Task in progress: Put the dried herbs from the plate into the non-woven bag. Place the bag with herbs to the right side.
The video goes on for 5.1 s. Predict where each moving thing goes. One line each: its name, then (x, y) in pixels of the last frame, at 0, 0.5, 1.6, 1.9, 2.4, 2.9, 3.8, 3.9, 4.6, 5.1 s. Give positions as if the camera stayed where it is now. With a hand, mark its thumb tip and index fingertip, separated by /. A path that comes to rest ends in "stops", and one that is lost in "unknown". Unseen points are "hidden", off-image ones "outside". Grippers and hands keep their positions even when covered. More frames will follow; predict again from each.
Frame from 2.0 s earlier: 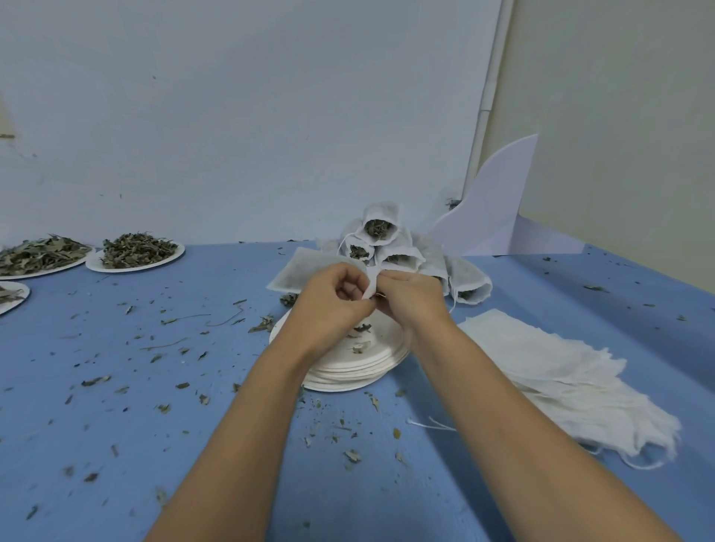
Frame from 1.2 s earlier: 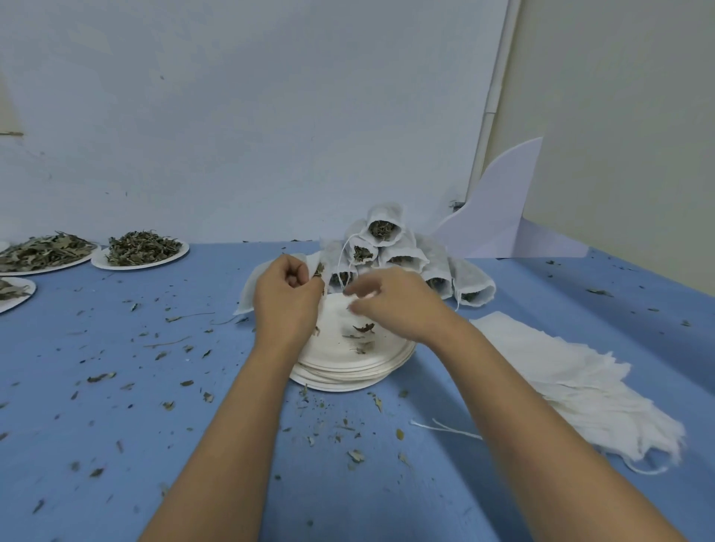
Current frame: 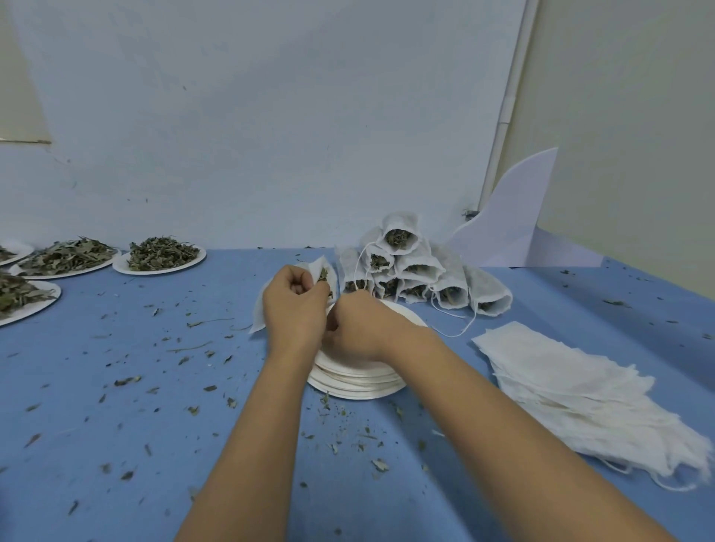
white non-woven drawstring bag: (308, 275) (318, 274) (339, 279) (344, 275) (336, 279) (359, 275) (400, 275) (406, 274) (440, 238) (446, 244)
left hand: (320, 289)/(310, 287) (333, 285)/(316, 287) (348, 279)/(349, 263) (339, 280)/(341, 266) (326, 268)/(316, 268) (336, 269)/(343, 253) (364, 283)/(366, 276) (375, 273)/(383, 259) (387, 238)/(404, 234) (413, 256)/(431, 252)
right hand: (332, 330)/(348, 339) (356, 303)/(358, 294) (375, 274)/(371, 268) (355, 272)/(356, 274) (358, 283)/(351, 278) (377, 283)/(390, 279) (433, 275)/(421, 272) (435, 278)/(416, 245) (457, 254)/(447, 226) (471, 242)/(460, 230)

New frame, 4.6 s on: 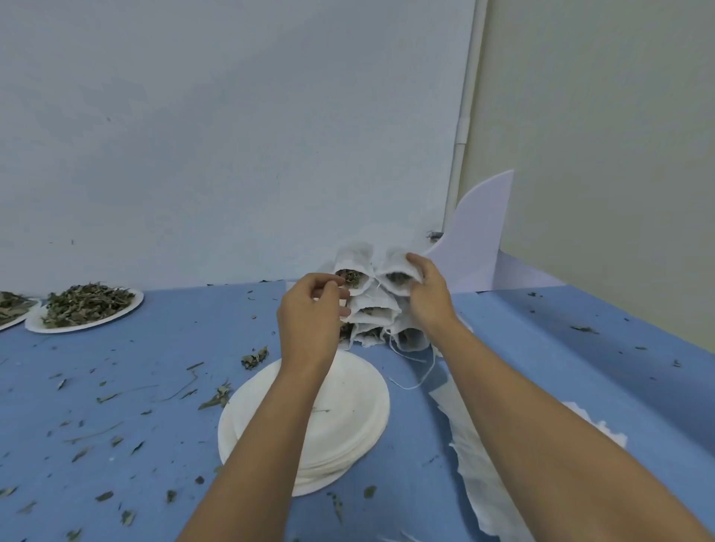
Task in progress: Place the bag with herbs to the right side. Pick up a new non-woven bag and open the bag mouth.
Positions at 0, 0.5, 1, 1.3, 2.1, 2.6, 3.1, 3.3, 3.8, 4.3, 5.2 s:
white non-woven drawstring bag: hidden hidden (483, 418) (465, 381) (301, 389) (273, 375) (308, 387) (311, 388) (324, 346) (304, 355) (220, 335)
left hand: (327, 286)/(346, 281) (357, 306)/(375, 302) (444, 383)/(447, 394) (429, 345)/(442, 339) (254, 350)/(256, 328) (313, 396)/(329, 394) (287, 365)/(295, 352) (279, 382)/(289, 355) (304, 360)/(296, 350) (287, 345)/(280, 365) (192, 356)/(213, 375)
right hand: (413, 291)/(402, 259) (427, 279)/(415, 265) (476, 350)/(454, 352) (482, 331)/(455, 326) (356, 375)/(349, 352) (358, 377)/(344, 367) (338, 367)/(320, 366) (330, 368)/(319, 355) (357, 346)/(352, 338) (318, 358)/(329, 368) (364, 351)/(359, 340)

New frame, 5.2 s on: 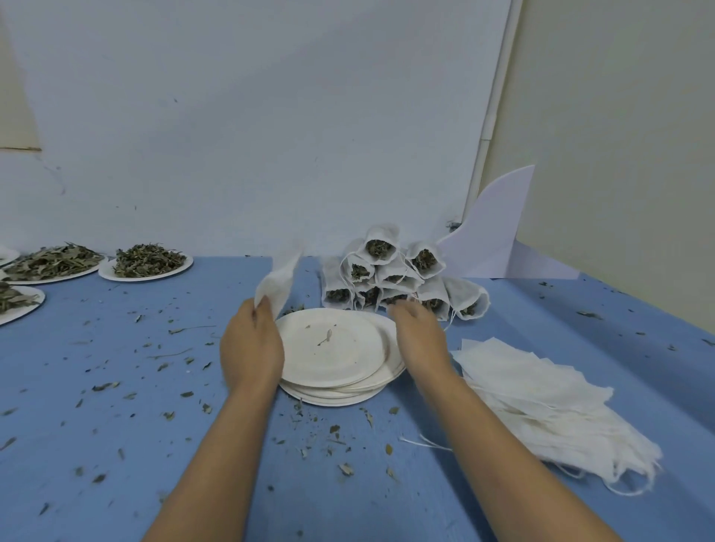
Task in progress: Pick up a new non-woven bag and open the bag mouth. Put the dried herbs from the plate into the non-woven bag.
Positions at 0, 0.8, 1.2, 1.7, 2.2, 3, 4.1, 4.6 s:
white non-woven drawstring bag: (277, 282) (241, 268) (203, 258) (224, 270) (259, 246) (246, 256) (396, 296) (340, 251)
white paper plate: (146, 268) (146, 268) (146, 268) (144, 265) (172, 290) (191, 299) (335, 344) (329, 347)
clump of dried green herbs: (147, 259) (147, 259) (147, 259) (146, 257) (175, 281) (192, 290) (334, 332) (336, 337)
left hand: (256, 295)/(269, 314) (215, 279)/(231, 289) (174, 260)/(185, 256) (148, 285)/(147, 278) (190, 304)/(183, 319) (122, 301)/(119, 288) (264, 313)/(275, 326) (339, 275)/(332, 224)
right hand: (393, 306)/(388, 299) (314, 279)/(321, 259) (220, 256)/(213, 259) (244, 267)/(236, 275) (261, 253)/(270, 259) (256, 271)/(248, 270) (409, 304)/(400, 293) (364, 260)/(346, 239)

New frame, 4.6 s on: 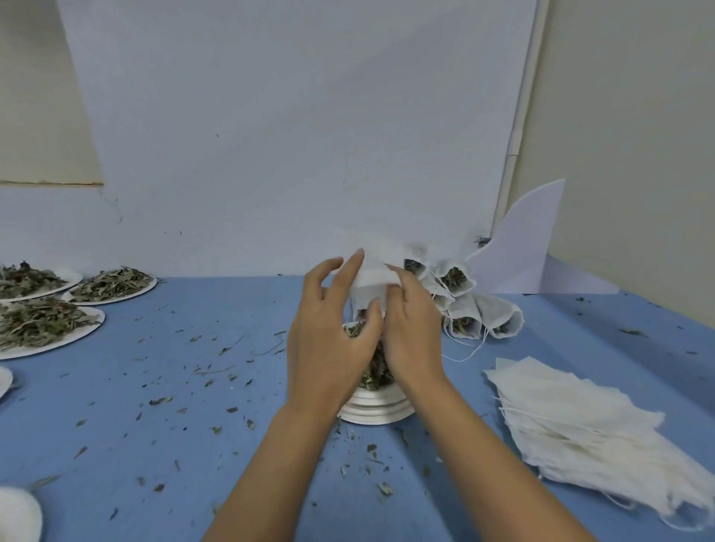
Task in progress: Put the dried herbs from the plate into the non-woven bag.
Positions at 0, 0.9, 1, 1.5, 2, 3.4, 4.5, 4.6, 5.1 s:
white non-woven drawstring bag: (374, 274) (313, 315) (316, 317) (327, 313) (327, 315) (333, 316) (300, 312) (304, 309) (302, 296)
clump of dried green herbs: (373, 358) (354, 354) (355, 354) (378, 341) (362, 353) (363, 345) (370, 352) stops
left hand: (375, 298)/(367, 250) (285, 311)/(287, 298) (290, 313)/(290, 301) (303, 309)/(303, 304) (304, 310)/(303, 307) (319, 304)/(318, 303) (362, 320)/(351, 312) (357, 323)/(352, 315) (332, 324)/(338, 314)
right hand: (396, 282)/(379, 261) (366, 344)/(361, 340) (375, 346)/(364, 343) (390, 312)/(391, 298) (370, 328)/(359, 316) (374, 328)/(373, 305) (376, 311)/(357, 323) (372, 314)/(367, 332) (365, 308)/(365, 303)

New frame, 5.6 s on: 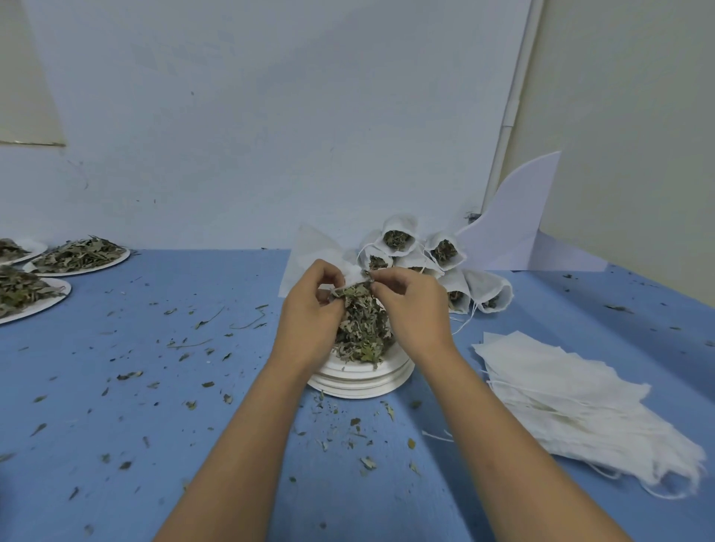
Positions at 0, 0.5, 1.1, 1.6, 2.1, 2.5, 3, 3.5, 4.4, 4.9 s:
white non-woven drawstring bag: (317, 255) (347, 264) (346, 262) (352, 269) (357, 263) (350, 272) (354, 266) (361, 275) (367, 273) (357, 265)
left hand: (337, 300)/(345, 287) (330, 288)/(338, 275) (359, 297)/(350, 280) (333, 292)/(337, 281) (346, 279)/(350, 272) (354, 282)/(340, 275) (350, 270)/(343, 264) (370, 294)/(356, 275) (366, 279)/(359, 271) (350, 258)/(350, 256)
right hand: (373, 280)/(368, 270) (367, 286)/(366, 288) (370, 284)/(367, 287) (359, 287)/(365, 294) (370, 280)/(370, 284) (364, 278)/(366, 285) (368, 277)/(372, 281) (376, 279)/(377, 282) (373, 276)/(377, 283) (365, 271)/(366, 275)

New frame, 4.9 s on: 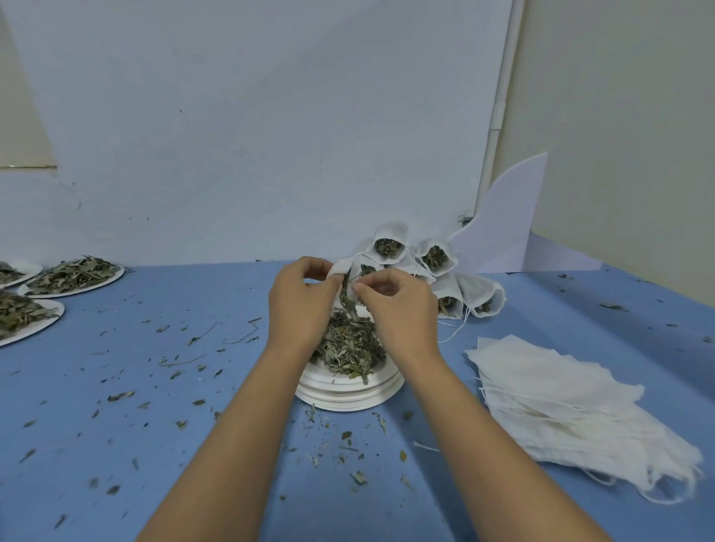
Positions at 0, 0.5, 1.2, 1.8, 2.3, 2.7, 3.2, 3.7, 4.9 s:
white non-woven drawstring bag: (344, 276) (331, 276) (338, 287) (336, 287) (332, 288) (330, 289) (324, 289) (337, 296) (289, 281)
clump of dried green herbs: (350, 346) (350, 346) (350, 346) (350, 346) (350, 346) (350, 346) (350, 346) (350, 346) (332, 337)
left hand: (337, 269)/(337, 267) (322, 274)/(320, 268) (337, 290)/(340, 280) (324, 283)/(324, 274) (323, 282)/(323, 273) (324, 288)/(328, 281) (314, 285)/(317, 277) (332, 292)/(339, 283) (268, 267)/(267, 261)
right hand: (353, 281)/(354, 285) (346, 301)/(339, 296) (348, 296)/(350, 280) (356, 280)/(357, 273) (345, 294)/(344, 292) (344, 288)/(333, 291) (337, 304)/(332, 293) (328, 313)/(322, 327) (323, 363)/(367, 322)

